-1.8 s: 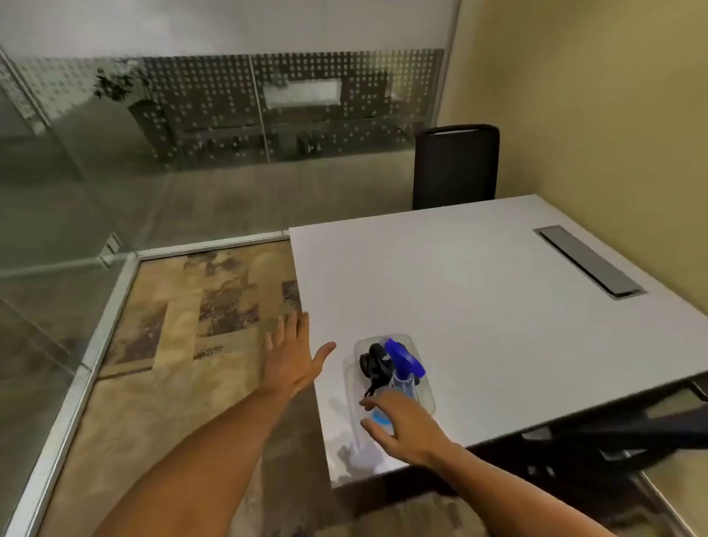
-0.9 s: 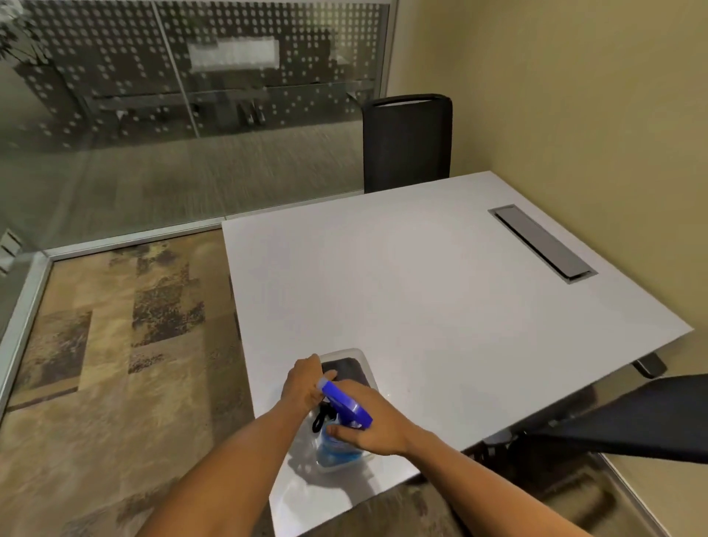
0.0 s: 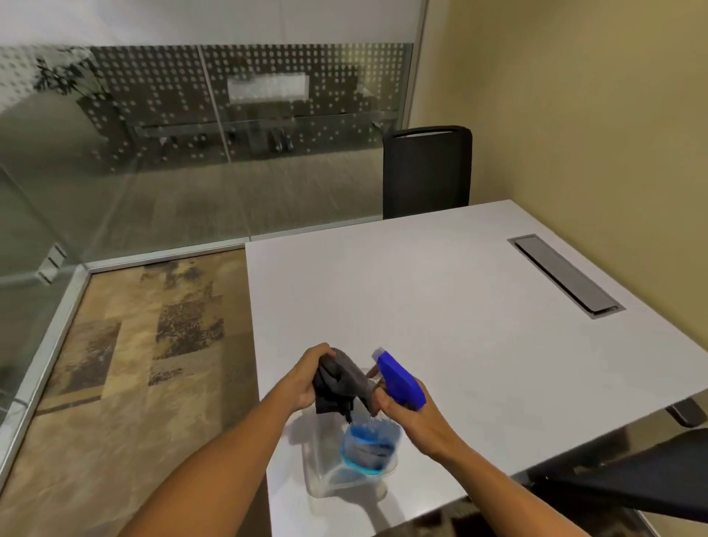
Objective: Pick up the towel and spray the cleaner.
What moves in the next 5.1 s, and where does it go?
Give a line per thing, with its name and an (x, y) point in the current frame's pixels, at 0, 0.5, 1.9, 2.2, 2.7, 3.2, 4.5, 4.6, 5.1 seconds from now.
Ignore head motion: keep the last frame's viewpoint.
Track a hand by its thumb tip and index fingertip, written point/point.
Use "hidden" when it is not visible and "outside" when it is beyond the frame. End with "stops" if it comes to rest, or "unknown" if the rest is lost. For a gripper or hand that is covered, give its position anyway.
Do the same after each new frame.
dark gray and green towel: (341, 383) (330, 381) (293, 358) (299, 374) (304, 389) (301, 381) (301, 383) (295, 387) (242, 447)
blue cleaner spray bottle: (377, 423) (414, 427) (444, 466) (429, 476) (431, 475) (445, 494) (423, 428) (414, 414) (375, 436)
left hand: (335, 356)/(343, 369) (311, 328)/(328, 348) (283, 330)/(296, 328) (273, 351)/(291, 338) (276, 358)/(293, 344) (275, 350)/(293, 338) (265, 351)/(283, 340) (260, 354)/(278, 343) (186, 425)/(210, 406)
right hand: (372, 384)/(369, 380) (357, 379)/(357, 347) (390, 349)/(387, 359) (384, 342)/(384, 361) (381, 335)/(388, 362) (382, 363)/(394, 381) (389, 315)/(394, 322) (391, 311)/(393, 322) (339, 375)/(340, 371)

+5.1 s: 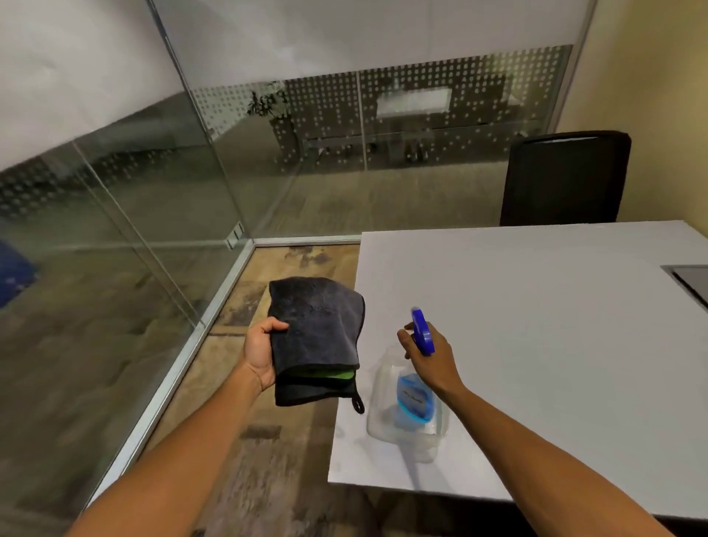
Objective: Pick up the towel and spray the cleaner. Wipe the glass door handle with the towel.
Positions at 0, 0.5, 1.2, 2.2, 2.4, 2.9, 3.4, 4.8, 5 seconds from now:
dark gray and green towel: (316, 339) (280, 368) (137, 463) outside outside outside outside outside outside
blue cleaner spray bottle: (417, 379) (411, 394) (377, 421) hidden hidden hidden hidden hidden hidden
left hand: (288, 325)/(305, 320) (253, 360)/(267, 352) (46, 473)/(84, 458) outside outside outside outside outside outside
right hand: (402, 330)/(406, 330) (394, 365)/(404, 350) (233, 451)/(211, 454) outside outside outside outside outside outside

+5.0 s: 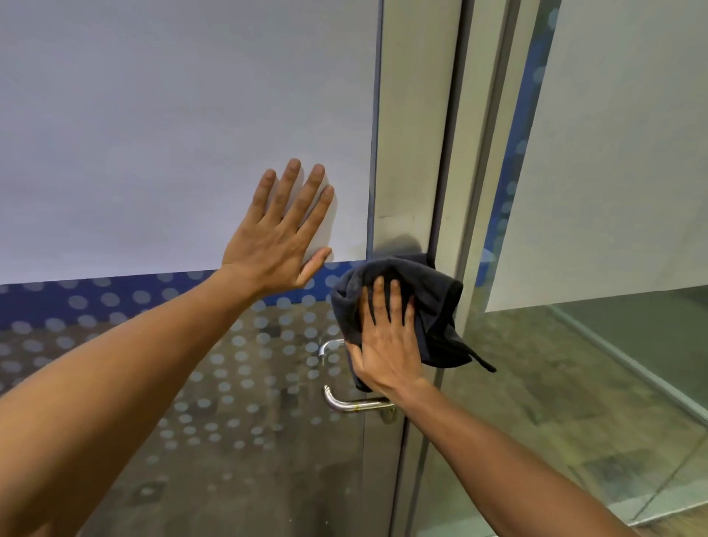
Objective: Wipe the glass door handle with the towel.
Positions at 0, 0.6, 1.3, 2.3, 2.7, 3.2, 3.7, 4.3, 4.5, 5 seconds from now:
dark gray and green towel: (400, 310) (403, 343) (410, 275) (431, 355) (442, 380) (401, 400) (379, 404) (365, 413) (365, 411) (359, 400)
right hand: (348, 333)/(369, 280) (393, 374)/(371, 337) (377, 304)/(376, 262) (412, 375)/(388, 375) (449, 357)/(437, 339) (386, 442)/(384, 385) (355, 418)/(363, 408) (327, 386)/(331, 385) (325, 406)/(329, 406) (337, 388)/(339, 376)

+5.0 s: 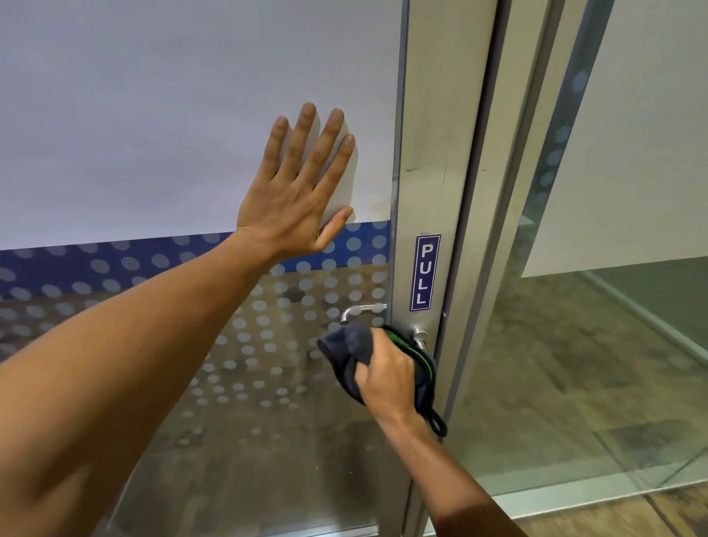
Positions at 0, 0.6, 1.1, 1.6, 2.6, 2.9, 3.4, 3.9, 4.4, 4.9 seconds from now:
dark gray and green towel: (382, 367) (415, 385) (369, 389) (398, 459) (449, 363) (449, 258) (443, 357) (457, 306) (428, 368) (365, 387)
right hand: (360, 353)/(361, 341) (453, 348)/(426, 361) (405, 366)/(387, 380) (402, 424)/(410, 430) (426, 336)/(405, 305) (454, 269)/(455, 214) (438, 360)/(415, 323) (454, 326)/(438, 272) (435, 371)/(442, 337) (392, 380)/(399, 370)

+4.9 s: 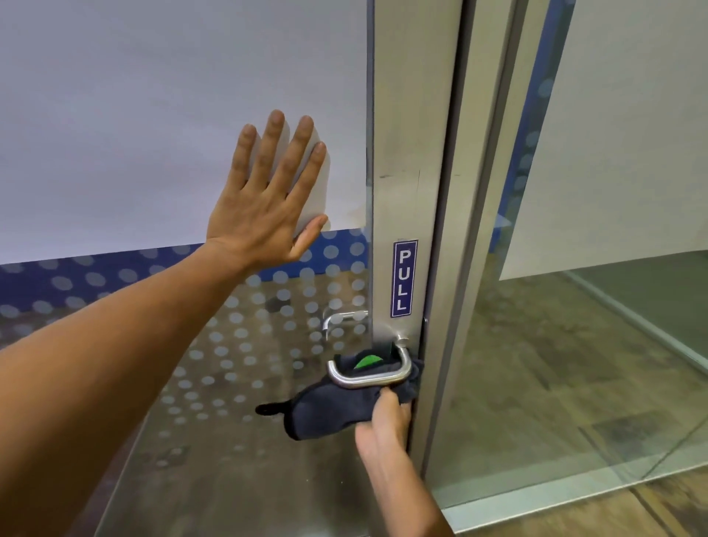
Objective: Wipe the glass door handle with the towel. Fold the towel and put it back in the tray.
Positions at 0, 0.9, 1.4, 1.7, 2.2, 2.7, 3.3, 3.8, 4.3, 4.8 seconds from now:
dark gray and green towel: (348, 396) (444, 522) outside outside outside hidden hidden hidden hidden hidden
left hand: (328, 211)/(320, 131) (331, 228)/(327, 150) (512, 454)/(513, 481) outside outside unknown
right hand: (376, 388)/(383, 378) (475, 481)/(447, 474) outside/(509, 521) outside outside unknown

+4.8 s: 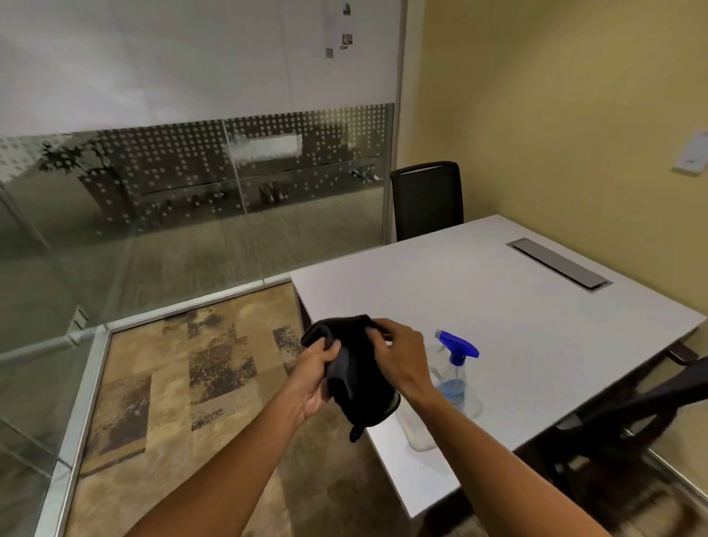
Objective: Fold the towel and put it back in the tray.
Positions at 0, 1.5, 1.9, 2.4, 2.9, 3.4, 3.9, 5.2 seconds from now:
dark gray and green towel: (354, 370) (371, 356) (390, 333) (388, 349) (389, 330) (411, 322) (426, 255) (424, 365)
left hand: (341, 349)/(350, 339) (346, 349)/(341, 321) (337, 328)/(342, 314) (353, 322)/(344, 324) (388, 321)/(376, 301) (400, 314)/(381, 292) (419, 242)/(397, 231) (411, 370)/(409, 372)
right hand: (372, 328)/(365, 323) (396, 346)/(395, 334) (433, 319)/(426, 310) (436, 304)/(417, 325) (393, 319)/(419, 276) (454, 264)/(449, 251) (446, 245)/(436, 246) (435, 361)/(437, 361)

